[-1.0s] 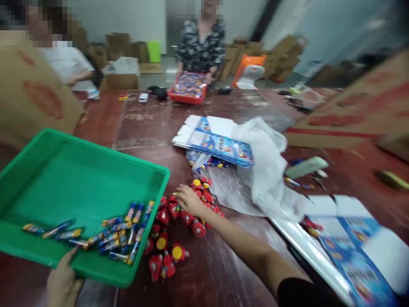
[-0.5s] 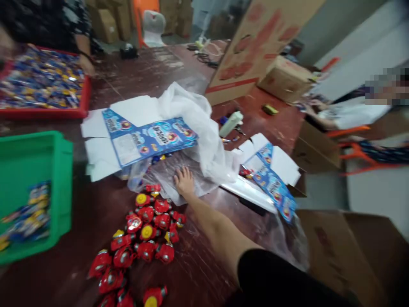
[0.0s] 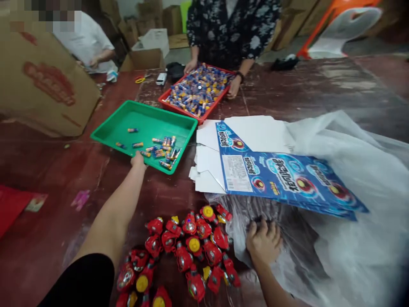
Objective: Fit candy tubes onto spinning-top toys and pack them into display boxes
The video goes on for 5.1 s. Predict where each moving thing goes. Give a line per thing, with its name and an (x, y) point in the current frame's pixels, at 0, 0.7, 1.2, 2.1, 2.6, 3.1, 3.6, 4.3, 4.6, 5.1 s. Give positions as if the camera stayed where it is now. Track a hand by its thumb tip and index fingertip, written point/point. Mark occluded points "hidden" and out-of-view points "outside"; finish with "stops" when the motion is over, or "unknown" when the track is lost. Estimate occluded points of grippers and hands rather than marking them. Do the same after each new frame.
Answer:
heap of candy tubes: hidden hidden (191, 101) (180, 101) (170, 116) (164, 118) (160, 127) (155, 135) (150, 141) (156, 139)
right hand: (253, 225)/(267, 214) (222, 171)/(226, 162) (191, 120)/(197, 117) (183, 88)/(199, 84) (164, 117)/(173, 107) (151, 105)/(160, 96) (145, 119)/(152, 114) (147, 133)/(144, 121) (136, 140)/(134, 140) (146, 124)/(155, 112)

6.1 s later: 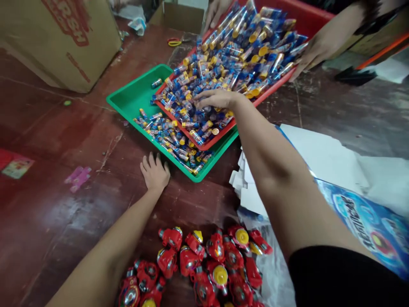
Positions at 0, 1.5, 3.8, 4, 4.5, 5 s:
green plastic tray: (168, 124) (168, 124) (175, 115) (174, 116) (180, 120) (173, 128)
blue and yellow candy tube: hidden hidden (271, 130) (271, 130) (277, 120) (282, 111)
heap of candy tubes: hidden (184, 124) (185, 125) (183, 127) (184, 130) (177, 138)
left hand: (171, 163)/(163, 154) (171, 164)/(164, 154) (179, 139)/(172, 138) (175, 140)/(168, 140) (167, 144)/(166, 144) (159, 156)/(158, 155)

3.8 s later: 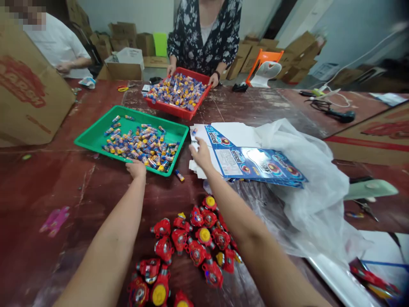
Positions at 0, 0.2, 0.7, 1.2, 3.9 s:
green plastic tray: (133, 141) (133, 141) (139, 143) (135, 150) (128, 287)
blue and yellow candy tube: (194, 131) (194, 131) (194, 126) (195, 120) hidden
heap of candy tubes: (142, 145) (142, 147) (143, 149) (140, 157) (154, 301)
left hand: (140, 156)/(135, 158) (138, 158)/(133, 160) (133, 164)/(133, 165) (129, 175)/(128, 175) (209, 248)/(200, 244)
right hand: (190, 147)/(193, 138) (193, 134)/(193, 123) (183, 139)/(188, 131) (191, 122)/(193, 117) (281, 205)/(278, 201)

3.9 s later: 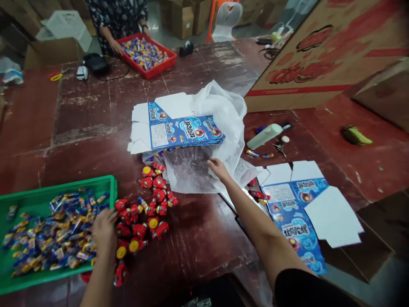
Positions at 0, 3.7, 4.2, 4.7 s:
green plastic tray: (54, 232) (62, 271) stops
heap of candy tubes: (58, 232) hidden (69, 228) (69, 228)

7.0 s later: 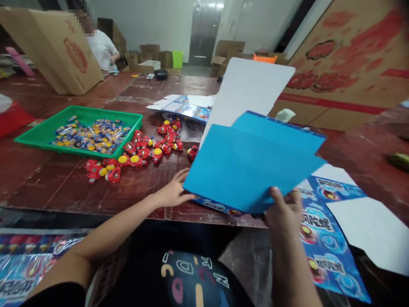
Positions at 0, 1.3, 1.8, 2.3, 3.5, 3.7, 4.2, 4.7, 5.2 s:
blue cardboard display box: (249, 162) (198, 149) (208, 157) (209, 163) (204, 161) stops
red spinning-top toy: hidden hidden hidden hidden (178, 139) (164, 125) (178, 156) (187, 162) (198, 162)
blue and yellow candy tube: hidden hidden hidden hidden (147, 144) (144, 158) (159, 170) (169, 169) (182, 167)
left hand: (194, 199)/(199, 187) (188, 168)/(181, 153) (210, 146)/(201, 143) (202, 160)/(205, 161) (151, 145)/(149, 139) (145, 159)/(151, 156) (164, 170)/(168, 170) (175, 170)/(178, 172) (180, 166)/(185, 165)
right hand: (276, 189)/(285, 196) (227, 172)/(217, 171) (223, 181)/(228, 172) (213, 167)/(211, 162) (179, 139)/(179, 139) (162, 132)/(163, 124) (176, 165)/(179, 154) (182, 174)/(184, 159) (192, 159)/(197, 159)

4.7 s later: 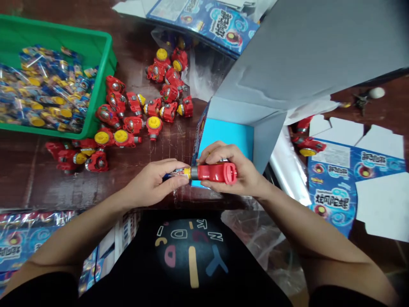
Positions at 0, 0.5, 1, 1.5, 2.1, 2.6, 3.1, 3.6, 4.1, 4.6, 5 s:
red spinning-top toy: (216, 172) (229, 160) (250, 119) (222, 112) (205, 114) (208, 113) stops
blue and yellow candy tube: (178, 173) (199, 164) (222, 121) (209, 117) hidden hidden hidden hidden hidden hidden hidden
red spinning-top toy: (153, 126) (153, 126) (153, 126) (153, 126) (153, 126) (150, 129) (168, 150) (186, 164) (237, 143) (208, 137) (210, 135)
blue and yellow candy tube: hidden hidden hidden hidden hidden hidden (126, 157) (157, 173) (201, 149) hidden hidden
left hand: (189, 178)/(192, 174) (195, 166)/(201, 156) (217, 191)/(237, 186) (213, 178)/(233, 171) (224, 183)/(234, 175) (72, 102)/(65, 109) (128, 161)/(122, 153) (158, 178)/(165, 165) (197, 191)/(178, 150) (186, 168)/(166, 135) unknown
right hand: (202, 188)/(210, 168) (222, 159)/(222, 147) (231, 131)/(241, 111) (215, 120)/(207, 106) (206, 120)/(204, 105) (148, 129)/(145, 126) (165, 162)/(156, 144) (173, 172)/(177, 156) (227, 158)/(230, 131) (200, 144)/(201, 115) (125, 126)/(141, 120)

